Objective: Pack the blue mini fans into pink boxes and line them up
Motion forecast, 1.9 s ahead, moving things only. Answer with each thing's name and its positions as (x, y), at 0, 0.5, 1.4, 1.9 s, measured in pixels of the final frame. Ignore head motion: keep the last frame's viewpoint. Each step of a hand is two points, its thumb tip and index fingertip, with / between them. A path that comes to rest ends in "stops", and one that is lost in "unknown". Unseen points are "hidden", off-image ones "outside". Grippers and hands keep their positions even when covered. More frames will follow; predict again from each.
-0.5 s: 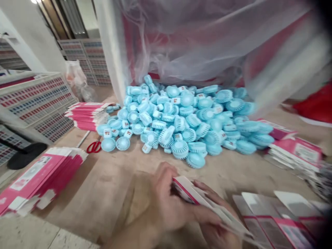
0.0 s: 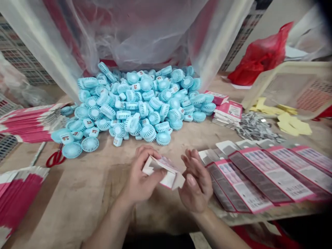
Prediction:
pink cardboard fan box: (163, 172) (180, 180) (167, 176) (155, 182)
left hand: (166, 172)/(164, 161) (171, 176)/(182, 168) (154, 166)/(162, 166) unknown
right hand: (186, 177)/(194, 164) (186, 183)/(189, 168) (175, 188)/(180, 173) (158, 203)/(160, 180)

